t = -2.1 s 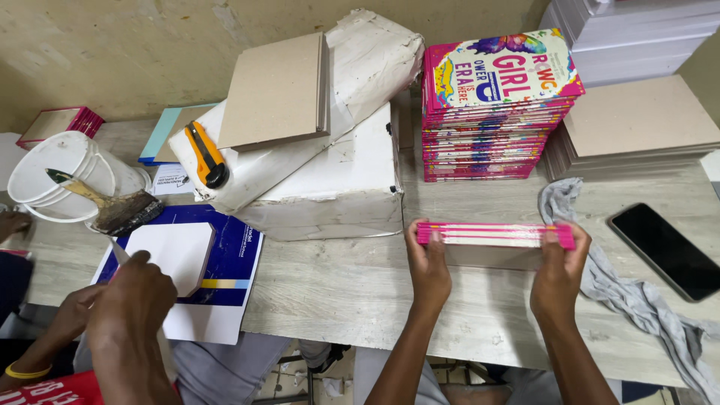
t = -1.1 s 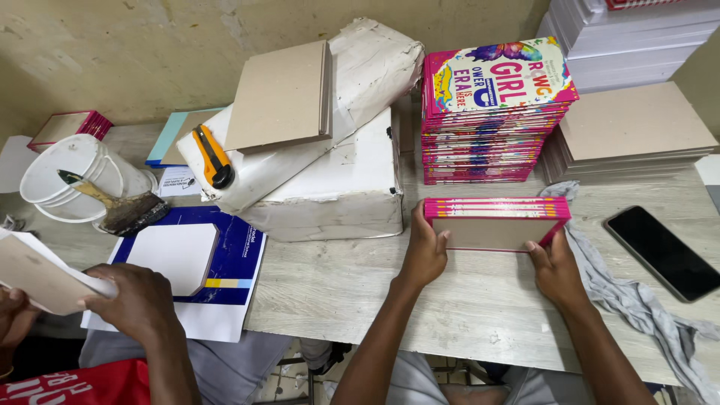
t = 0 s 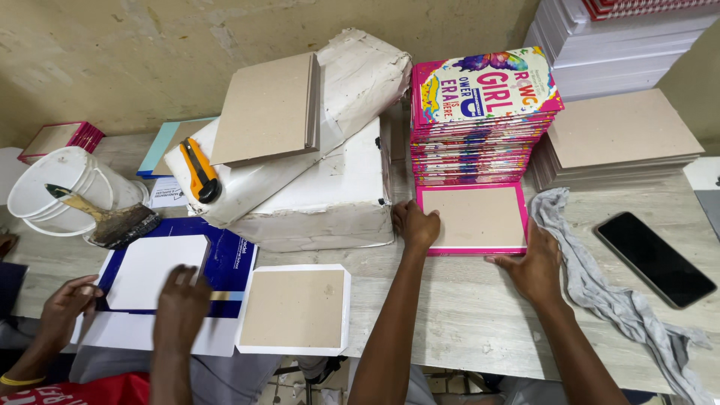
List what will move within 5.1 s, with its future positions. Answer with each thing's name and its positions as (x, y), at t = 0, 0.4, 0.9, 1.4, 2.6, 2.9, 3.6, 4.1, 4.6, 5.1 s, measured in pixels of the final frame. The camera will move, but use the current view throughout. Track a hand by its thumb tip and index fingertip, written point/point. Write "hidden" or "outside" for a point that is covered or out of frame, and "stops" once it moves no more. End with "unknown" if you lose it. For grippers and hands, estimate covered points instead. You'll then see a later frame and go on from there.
cardboard panel with pink cover paper: (294, 308) (294, 308) (293, 312) (296, 337) (457, 345) (458, 326) (445, 340) (443, 335) (447, 339) (442, 341)
grey cloth rag: (608, 299) (608, 299) (608, 299) (608, 299) (608, 299) (608, 299) (559, 273) (524, 273) (560, 277) (533, 280)
left hand: (437, 211)/(416, 203) (431, 214)/(406, 211) (274, 341)/(268, 361) (295, 363)/(278, 357) (416, 301)/(424, 285) (414, 286)/(421, 274) (461, 333)/(473, 305) (460, 330)/(466, 311) (465, 334)/(464, 298) (467, 332)/(437, 293)
right hand: (487, 259)/(531, 217) (484, 269)/(536, 224) (509, 292)/(531, 264) (457, 323)/(466, 293) (489, 330)/(476, 302) (491, 303)/(495, 283) (528, 311)/(512, 299) (477, 304)/(471, 312) (523, 324)/(526, 334) (500, 327)/(486, 323)

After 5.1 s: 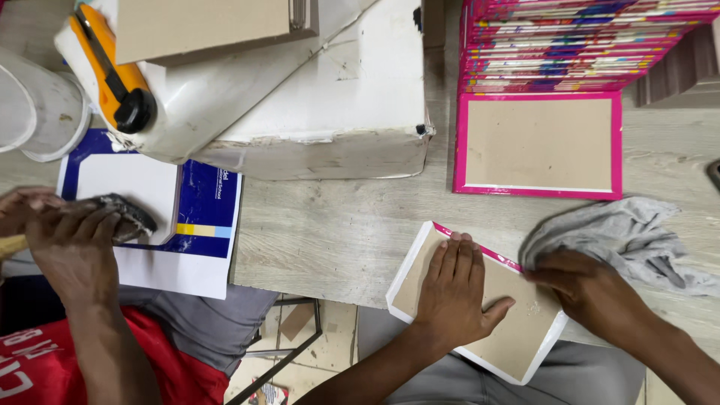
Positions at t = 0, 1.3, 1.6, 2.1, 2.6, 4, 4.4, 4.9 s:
cardboard panel with pink cover paper: (478, 304) (478, 301) (487, 313) (470, 303) (507, 309) (494, 298) (489, 293) (493, 298)
grey cloth rag: (613, 239) (621, 250) (670, 245) (691, 232) (691, 232) (637, 236) (630, 245) (628, 230)
left hand: (513, 299)/(476, 245) (489, 273)/(454, 243) (483, 292)/(464, 266) (451, 334)/(453, 331) (469, 278)/(475, 258) (504, 289)/(526, 272) (500, 285)/(521, 266) (507, 287)/(494, 244)
right hand: (545, 283)/(528, 277) (562, 284)/(544, 281) (616, 299)/(598, 283) (521, 297)/(520, 284) (528, 284)/(515, 243) (593, 289)/(588, 300) (590, 291)/(579, 297) (580, 276)/(571, 290)

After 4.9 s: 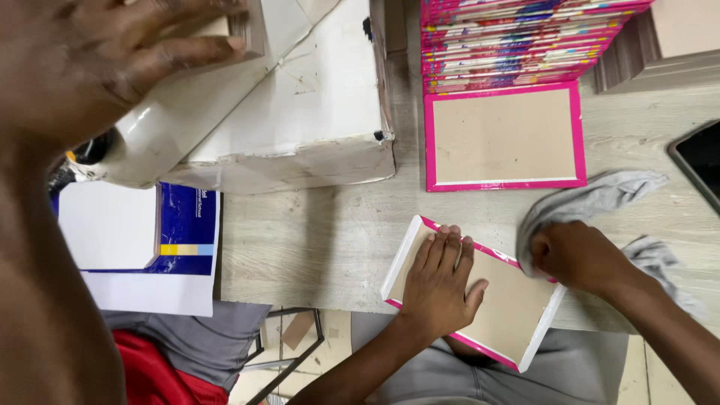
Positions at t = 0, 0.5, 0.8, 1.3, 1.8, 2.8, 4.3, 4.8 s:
cardboard panel with pink cover paper: (472, 294) (461, 294) (460, 289) (463, 291) (481, 308) (503, 341) (523, 404) outside
grey cloth rag: (596, 214) (543, 223) (519, 213) (572, 225) (664, 218) (678, 248) stops
left hand: (485, 282)/(469, 241) (483, 282)/(453, 229) (480, 277)/(441, 232) (478, 276)/(440, 239) (426, 310)/(423, 293) (372, 342)/(399, 305) (322, 346)/(438, 314) (448, 382)/(463, 370)
right hand: (554, 263)/(548, 278) (504, 275)/(494, 261) (469, 233)/(456, 235) (529, 264)/(528, 270) (623, 257)/(632, 231) (479, 273)/(480, 294) (598, 327)/(595, 344) (627, 327)/(606, 277)

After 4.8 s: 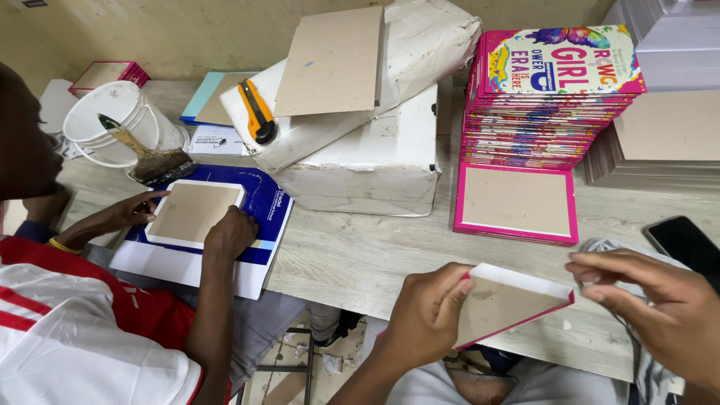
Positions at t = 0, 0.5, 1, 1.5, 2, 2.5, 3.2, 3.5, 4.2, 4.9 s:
cardboard panel with pink cover paper: (506, 306) (482, 324) (453, 356) (476, 322) (469, 311) (477, 317) (475, 334) (463, 329) (437, 318) (431, 318)
grey cloth rag: (630, 256) (630, 256) (630, 256) (630, 256) (630, 256) (630, 256) (630, 256) (630, 256) (531, 236) (540, 251)
left hand: (468, 280)/(477, 287) (491, 305)/(490, 305) (489, 303)/(470, 315) (462, 259)/(445, 277) (444, 238)/(428, 265) (455, 249)/(431, 254) (489, 281)/(489, 251) (472, 281)/(497, 261) (464, 290)/(475, 282) (463, 294)/(473, 288)
right hand: (587, 291)/(574, 258) (508, 300)/(508, 301) (511, 309)/(506, 304) (556, 280)/(539, 272) (545, 290)/(543, 324) (529, 267)/(523, 267) (500, 284)/(514, 264) (496, 296)/(510, 277) (490, 283)/(491, 284) (503, 309)/(502, 316)

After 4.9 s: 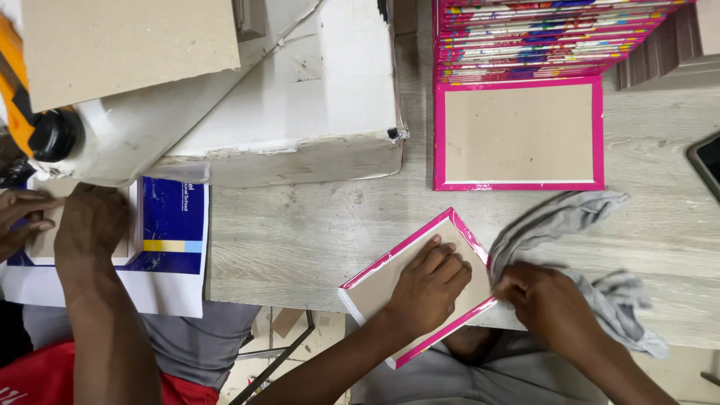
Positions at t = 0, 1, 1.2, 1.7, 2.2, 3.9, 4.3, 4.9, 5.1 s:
cardboard panel with pink cover paper: (419, 287) (437, 291) (431, 294) (448, 306) (514, 369) (523, 371) (481, 367) outside outside
grey cloth rag: (574, 253) (640, 223) (673, 218) (664, 249) stops
left hand: (457, 278)/(469, 269) (377, 262)/(378, 243) (322, 326)/(324, 319) (392, 342)/(384, 330) (420, 343)/(431, 353) (290, 289)/(308, 293) (436, 339)/(427, 364) (478, 371)/(478, 376) (480, 374)/(486, 377)
right hand: (507, 289)/(505, 296) (618, 261)/(610, 267) (636, 257)/(654, 236) (371, 296)/(381, 295) (436, 338)/(456, 348) (571, 312)/(554, 326) (574, 333)/(523, 301) (494, 354)/(498, 357) (497, 360)/(499, 359)

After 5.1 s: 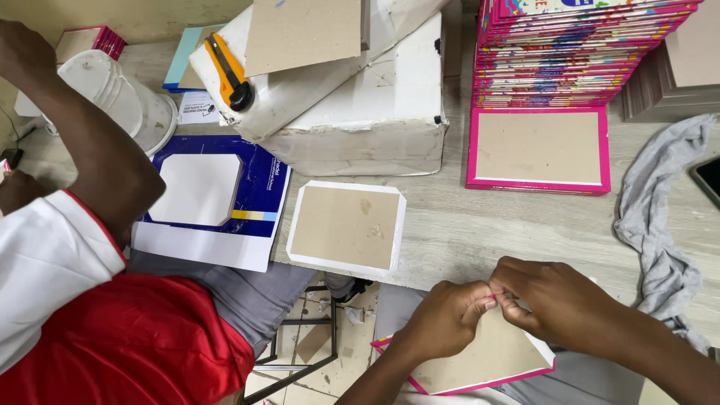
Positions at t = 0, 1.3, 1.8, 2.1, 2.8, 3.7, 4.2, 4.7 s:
cardboard panel with pink cover paper: (472, 349) (479, 327) (502, 354) (500, 283) (490, 282) (474, 288) stops
grey cloth rag: (657, 231) (657, 231) (657, 231) (657, 231) (657, 231) (657, 231) (629, 212) (625, 224)
left hand: (490, 299)/(496, 307) (440, 254)/(426, 281) (460, 297)/(483, 289) (466, 233)/(484, 214) (502, 245)/(509, 216) (481, 262)/(502, 246) (470, 257)/(489, 246) (473, 258)/(493, 247)
right hand: (507, 306)/(508, 304) (541, 295)/(535, 313) (557, 305)/(538, 307) (554, 232)/(546, 232) (512, 248)/(534, 226) (589, 240)/(585, 229) (534, 263)/(524, 264) (545, 288)/(524, 266)

